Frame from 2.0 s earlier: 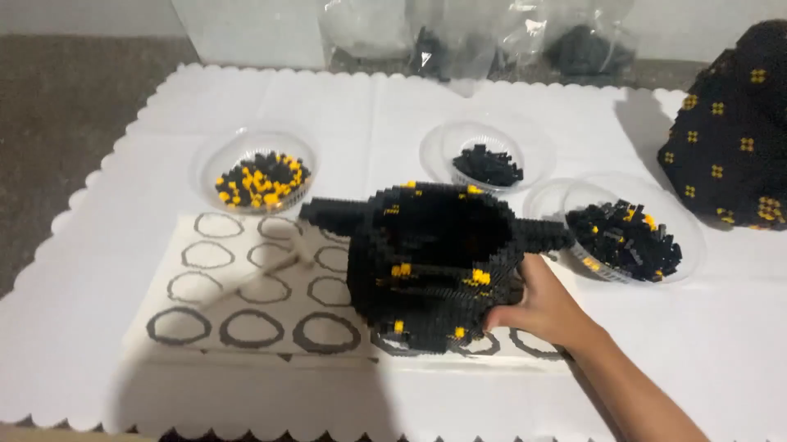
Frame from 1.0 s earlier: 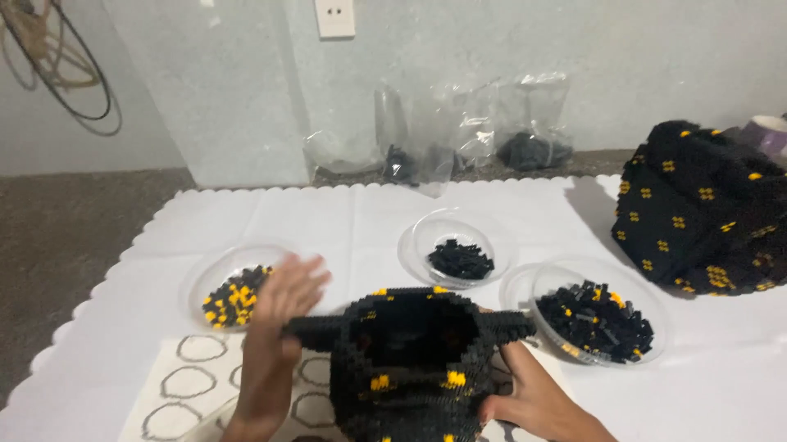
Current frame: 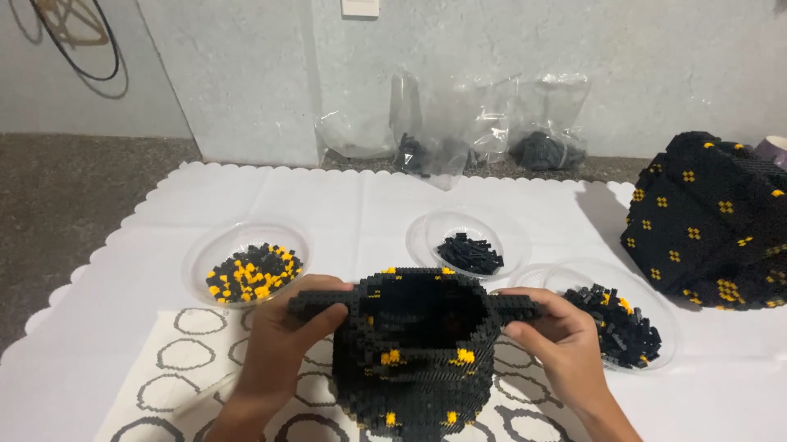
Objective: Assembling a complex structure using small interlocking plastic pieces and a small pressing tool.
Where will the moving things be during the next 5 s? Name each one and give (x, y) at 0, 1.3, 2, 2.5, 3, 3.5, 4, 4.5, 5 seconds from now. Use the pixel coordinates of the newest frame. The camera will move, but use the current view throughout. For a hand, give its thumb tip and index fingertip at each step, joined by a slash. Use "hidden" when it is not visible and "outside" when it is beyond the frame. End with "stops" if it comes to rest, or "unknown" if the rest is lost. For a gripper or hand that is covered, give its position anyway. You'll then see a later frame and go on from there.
black and yellow hollow brick model with two side arms: (416, 351) (354, 324) (357, 331) (357, 332) (365, 341) (368, 325) (373, 340) stops
left hand: (344, 305)/(349, 292) (275, 274)/(279, 260) (279, 268)/(276, 283) (280, 271)/(286, 276) (286, 284)/(299, 270) (305, 325)/(319, 260) (320, 333)/(324, 288) (324, 334)/(327, 274) (314, 320)/(326, 275)
right hand: (505, 322)/(502, 296) (547, 287)/(529, 269) (577, 275)/(558, 273) (582, 274)/(568, 270) (508, 303)/(501, 278) (465, 365)/(481, 327) (450, 360)/(479, 320) (449, 355)/(488, 280) (560, 294)/(560, 274)

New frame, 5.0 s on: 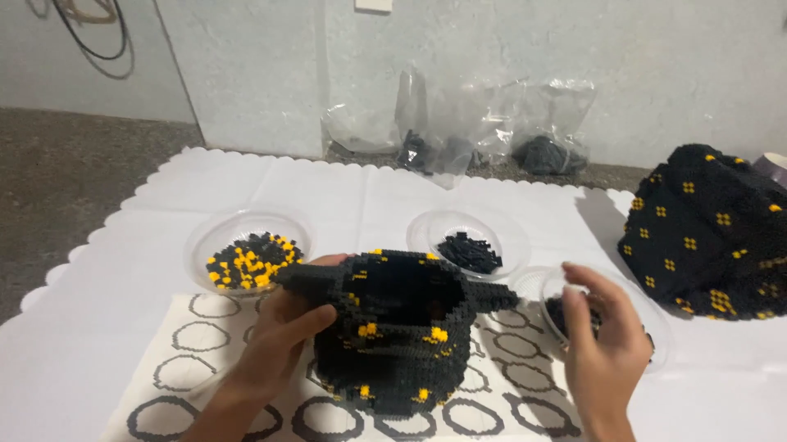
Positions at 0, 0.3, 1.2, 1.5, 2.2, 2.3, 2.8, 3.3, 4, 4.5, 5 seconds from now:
left hand: (332, 309)/(342, 267) (328, 294)/(346, 264) (327, 287)/(347, 260) (308, 277)/(334, 250) (305, 281)/(317, 261) (307, 282)/(318, 262) stops
right hand: (568, 293)/(569, 274) (602, 279)/(597, 277) (517, 317)/(515, 291) (576, 304)/(578, 290) (578, 315)/(573, 309) (578, 310)/(578, 307) (590, 297)/(588, 301) (544, 234)/(539, 229) (524, 227)/(518, 220) (594, 290)/(586, 283) (591, 299)/(583, 285)

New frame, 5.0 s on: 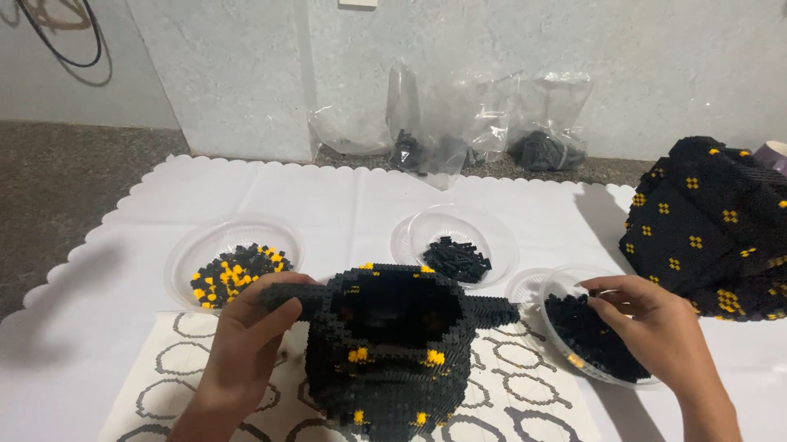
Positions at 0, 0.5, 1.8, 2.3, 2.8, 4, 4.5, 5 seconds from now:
black and yellow hollow brick model with two side arms: (390, 350) (388, 350) (392, 344) (393, 360) (398, 340) (361, 400) (394, 346) (395, 332)
left hand: (297, 304)/(307, 283) (297, 303)/(306, 281) (301, 302)/(305, 282) (308, 294)/(305, 274) (305, 292)/(304, 275) (333, 326)/(331, 274) (329, 329)/(331, 266) (333, 328)/(346, 272)
right hand: (594, 304)/(585, 289) (586, 306)/(582, 298) (585, 312)/(577, 299) (696, 330)/(686, 319) (746, 341)/(735, 331) (619, 366)/(609, 358) (546, 258)/(541, 252) (475, 256)/(471, 247)

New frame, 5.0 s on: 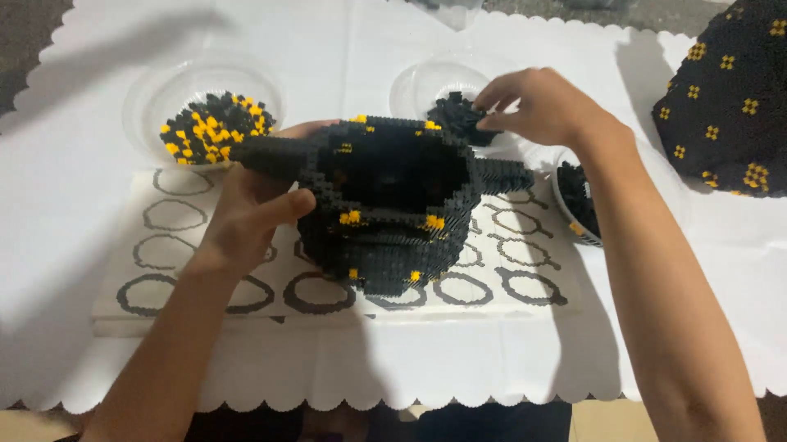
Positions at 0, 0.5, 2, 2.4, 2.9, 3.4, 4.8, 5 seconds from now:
left hand: (317, 198)/(331, 134) (315, 195)/(330, 129) (314, 198)/(326, 130) (229, 150)/(253, 82) (238, 128)/(282, 110) (296, 163)/(301, 139) (296, 181)/(304, 119) (337, 244)/(332, 120)
right hand: (483, 122)/(479, 111) (485, 140)/(476, 141) (514, 102)/(511, 98) (603, 150)/(603, 147) (607, 193)/(604, 174) (589, 195)/(569, 174) (515, 209)/(508, 204) (521, 190)/(520, 178)

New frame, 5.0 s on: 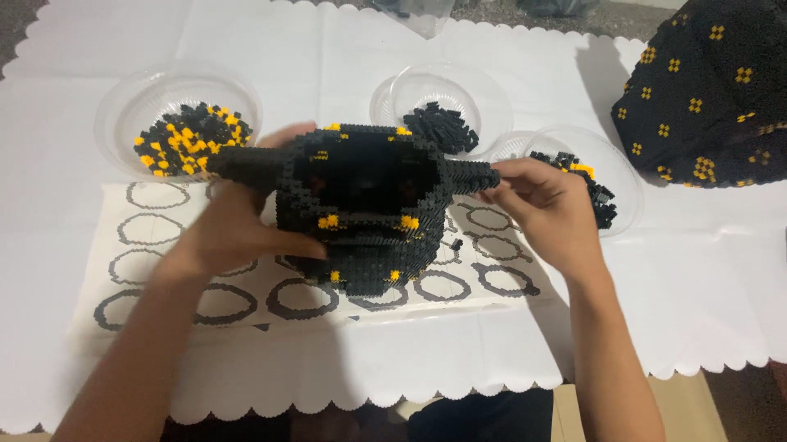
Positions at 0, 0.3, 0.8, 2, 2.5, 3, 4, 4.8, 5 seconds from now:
black and yellow hollow brick model with two side arms: (363, 207) (363, 213) (349, 201) (347, 199) (348, 197) (348, 196) (341, 200) stops
small black brick: hidden hidden (523, 150) (597, 125) (540, 176) (548, 193) (554, 148) (487, 129) (483, 133)
left hand: (318, 246)/(309, 129) (328, 256)/(311, 140) (320, 245)/(296, 135) (315, 249)/(296, 127) stops
right hand: (490, 188)/(488, 178) (470, 202)/(464, 184) (528, 157)/(523, 141) (598, 131)/(601, 113) (548, 174)/(530, 180) (559, 187)/(539, 194) (554, 156)/(556, 138) (485, 139)/(486, 125) (482, 144)/(480, 131)

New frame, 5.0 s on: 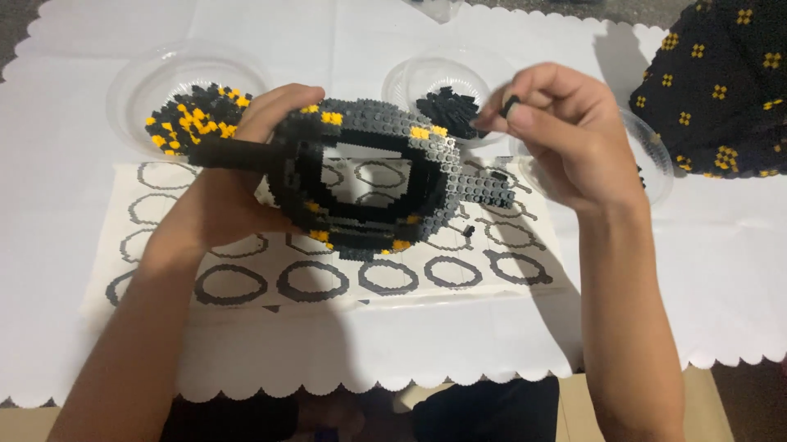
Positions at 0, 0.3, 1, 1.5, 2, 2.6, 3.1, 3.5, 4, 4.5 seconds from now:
black and yellow hollow brick model with two side arms: (363, 178) (364, 172) (364, 170) (364, 170) (365, 169) (357, 142) (357, 142) (369, 145) (368, 153) (375, 148)
small black brick: (509, 106) (479, 123) (477, 126) (463, 127) (450, 139) (448, 151) (449, 160) (518, 162) (518, 162) (506, 168)
left hand: (324, 225)/(313, 97) (321, 223)/(298, 74) (312, 233)/(303, 78) (300, 219)/(284, 61) (248, 127)/(249, 39) (454, 160)/(453, 135) (449, 174)/(437, 171) (448, 172)/(433, 187) (450, 181)/(430, 198) (451, 183)/(436, 195)
right hand: (506, 119)/(505, 104) (478, 130)/(476, 122) (483, 130)/(475, 120) (464, 130)/(470, 118) (451, 144)/(458, 132) (452, 150)/(457, 144) (468, 152)/(454, 153) (529, 102)/(495, 100) (610, 57)/(582, 62) (510, 164)/(511, 159)

